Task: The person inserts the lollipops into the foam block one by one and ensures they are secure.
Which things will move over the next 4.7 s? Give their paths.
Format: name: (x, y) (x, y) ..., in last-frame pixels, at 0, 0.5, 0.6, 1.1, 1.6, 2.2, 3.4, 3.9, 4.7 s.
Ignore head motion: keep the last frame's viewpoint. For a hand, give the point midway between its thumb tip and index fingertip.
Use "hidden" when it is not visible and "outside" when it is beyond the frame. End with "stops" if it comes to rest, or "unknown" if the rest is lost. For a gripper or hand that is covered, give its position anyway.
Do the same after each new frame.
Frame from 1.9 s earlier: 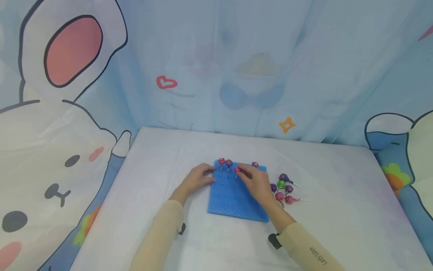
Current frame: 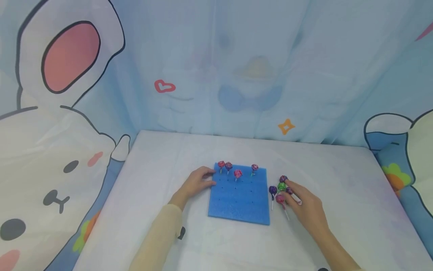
pink lollipop: (290, 202) (290, 202) (290, 202) (289, 201) hidden hidden (278, 177) (267, 175) (256, 174)
right hand: (294, 187) (299, 195) (299, 196) (298, 196) (294, 199) (296, 201) (287, 174) (276, 170) (266, 170)

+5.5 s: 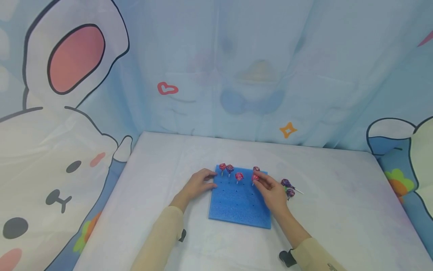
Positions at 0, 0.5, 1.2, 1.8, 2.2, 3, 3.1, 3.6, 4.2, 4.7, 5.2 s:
right hand: (265, 175) (265, 175) (264, 175) (277, 174) (294, 175) (309, 181) (307, 180) (300, 179) (296, 179) stops

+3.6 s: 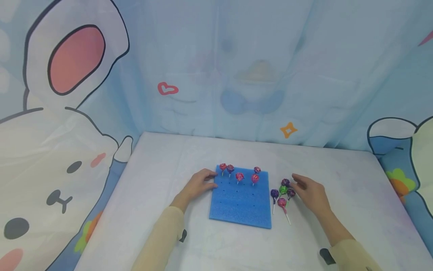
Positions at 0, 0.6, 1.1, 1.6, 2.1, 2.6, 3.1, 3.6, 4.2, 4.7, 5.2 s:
purple lollipop: (286, 183) (285, 182) (285, 181) (285, 181) (287, 175) (289, 172) (277, 168) (264, 168) (244, 177) (238, 181) (237, 183)
right hand: (301, 179) (296, 179) (295, 179) (293, 179) (296, 174) (299, 170) (287, 167) (274, 167) (255, 174) (249, 179) (248, 180)

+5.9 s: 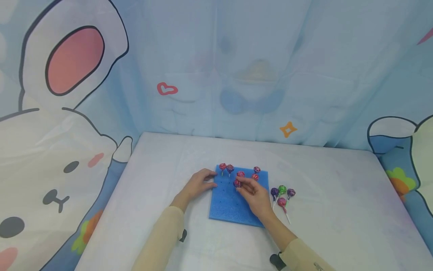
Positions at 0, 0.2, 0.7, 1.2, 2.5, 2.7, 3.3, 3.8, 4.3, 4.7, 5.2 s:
right hand: (248, 182) (248, 182) (247, 182) (249, 182) (291, 181) (295, 183) (304, 185) (305, 187) (301, 188) stops

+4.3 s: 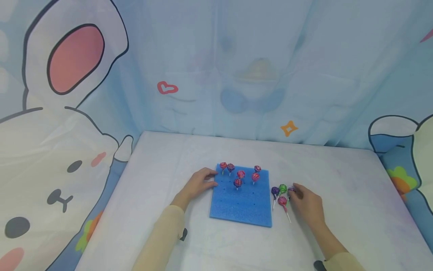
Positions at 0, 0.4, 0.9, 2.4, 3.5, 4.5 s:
dark maroon lollipop: (291, 190) (292, 190) (292, 190) (286, 179) (261, 184) (257, 186)
right hand: (302, 187) (299, 187) (299, 187) (293, 176) (270, 182) (266, 185)

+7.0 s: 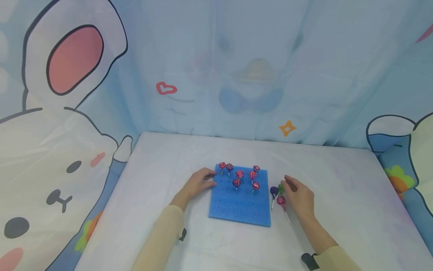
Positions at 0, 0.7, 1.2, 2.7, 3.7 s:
green lollipop: (281, 188) (282, 187) (282, 187) (284, 181) (263, 194)
right hand: (295, 177) (293, 183) (292, 185) (293, 177) (273, 192)

